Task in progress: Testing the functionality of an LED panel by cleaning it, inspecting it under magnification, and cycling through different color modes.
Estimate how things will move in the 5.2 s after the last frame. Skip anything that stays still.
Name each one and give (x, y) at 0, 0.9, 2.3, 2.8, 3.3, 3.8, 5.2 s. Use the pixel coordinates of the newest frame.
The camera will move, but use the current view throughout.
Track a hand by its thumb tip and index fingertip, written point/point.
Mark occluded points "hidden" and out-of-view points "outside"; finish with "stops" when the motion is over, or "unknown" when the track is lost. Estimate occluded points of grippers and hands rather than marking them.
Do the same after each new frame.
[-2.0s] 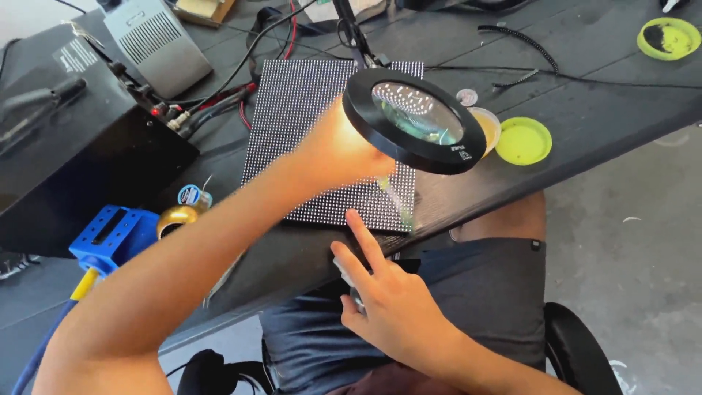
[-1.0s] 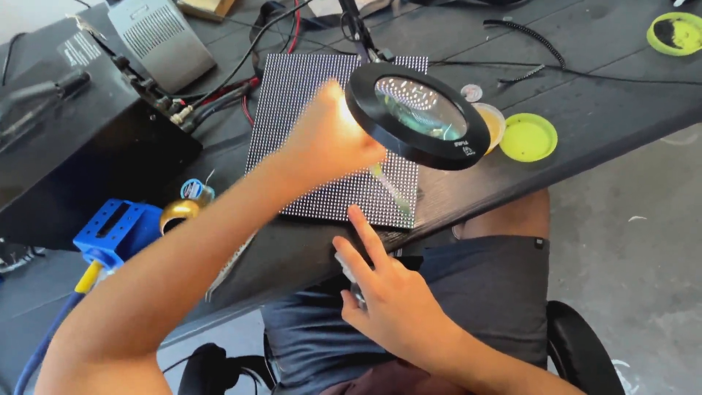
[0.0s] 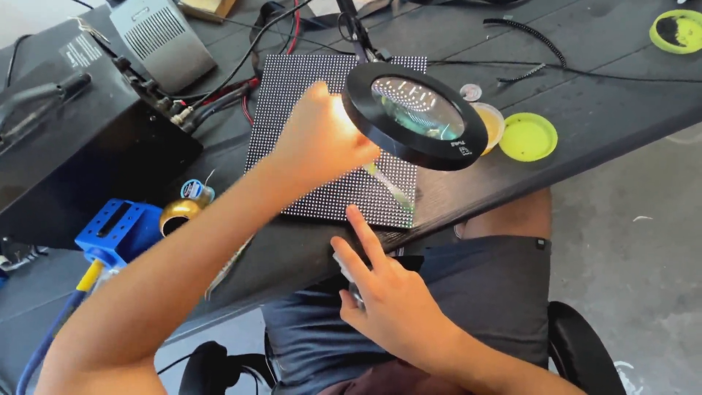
green and clear toothbrush: (373, 170) (368, 201) (268, 176) (261, 190) (240, 186) (179, 149) (149, 157)
small clear spray bottle: (353, 285) (352, 285) (343, 292) (342, 292) (342, 292) (336, 302) (333, 304)
left hand: (362, 129)/(345, 145) (359, 157)/(336, 181) (259, 145)/(221, 189) (253, 152)/(207, 195) (230, 148)/(182, 203) (142, 141)/(216, 181) (155, 186)/(201, 158)
right hand: (352, 294)/(338, 247) (350, 294)/(336, 247) (335, 302)/(322, 251) (334, 304)/(321, 252) (333, 304)/(320, 254) (325, 311)/(312, 261) (322, 313)/(310, 263)

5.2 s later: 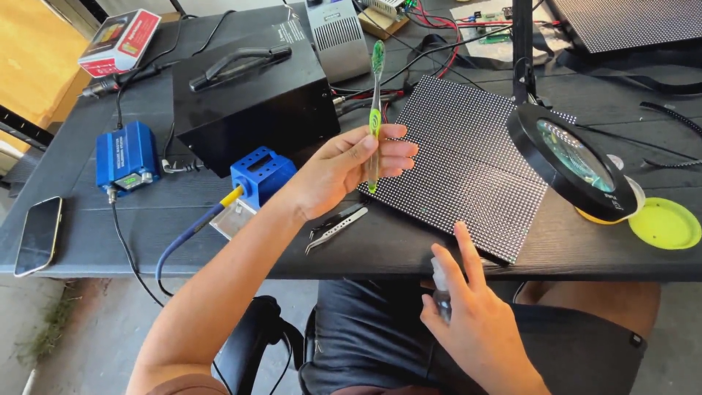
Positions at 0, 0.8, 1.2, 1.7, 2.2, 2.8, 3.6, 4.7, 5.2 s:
green and clear toothbrush: (375, 116) (370, 124) (378, 144) (381, 151) (377, 149) (385, 164) (393, 166) (343, 171) (259, 195)
small clear spray bottle: (443, 296) (444, 294) (449, 288) (449, 258) (432, 235) (455, 258) (468, 261) (471, 263) (469, 269)
left hand: (373, 138)/(404, 131) (370, 131)/(378, 151) (370, 154)/(353, 168) (372, 161)/(352, 177) (366, 159)/(347, 175) (393, 141)/(338, 158) (383, 136)/(365, 145) (343, 136)/(299, 163) (250, 218)/(241, 208)
right hand: (428, 301)/(435, 253) (430, 300)/(435, 252) (434, 297)/(438, 247) (432, 264)/(442, 214) (423, 241)/(427, 193) (448, 270)/(449, 215) (455, 268)/(459, 219) (458, 270)/(458, 221) (454, 277)/(456, 225)

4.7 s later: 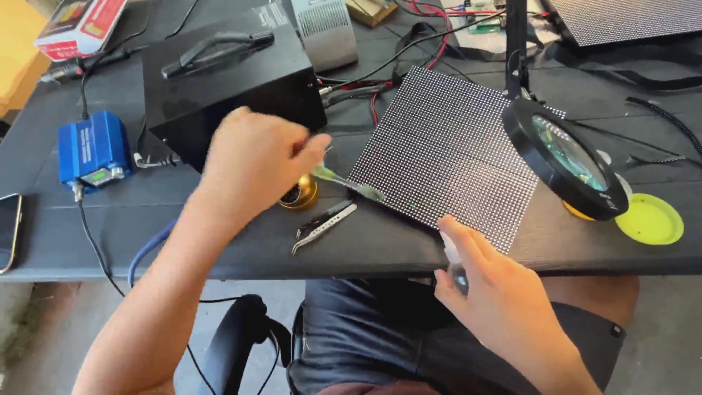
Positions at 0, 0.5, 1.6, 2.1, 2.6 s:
green and clear toothbrush: (325, 173) (234, 200) (143, 231) (144, 229) hidden
small clear spray bottle: (458, 272) (456, 279) (682, 231) outside outside
left hand: (324, 136)/(276, 166) (223, 226)/(213, 215) (135, 247)/(130, 242) (113, 220)/(119, 216) (407, 69)/(410, 78)

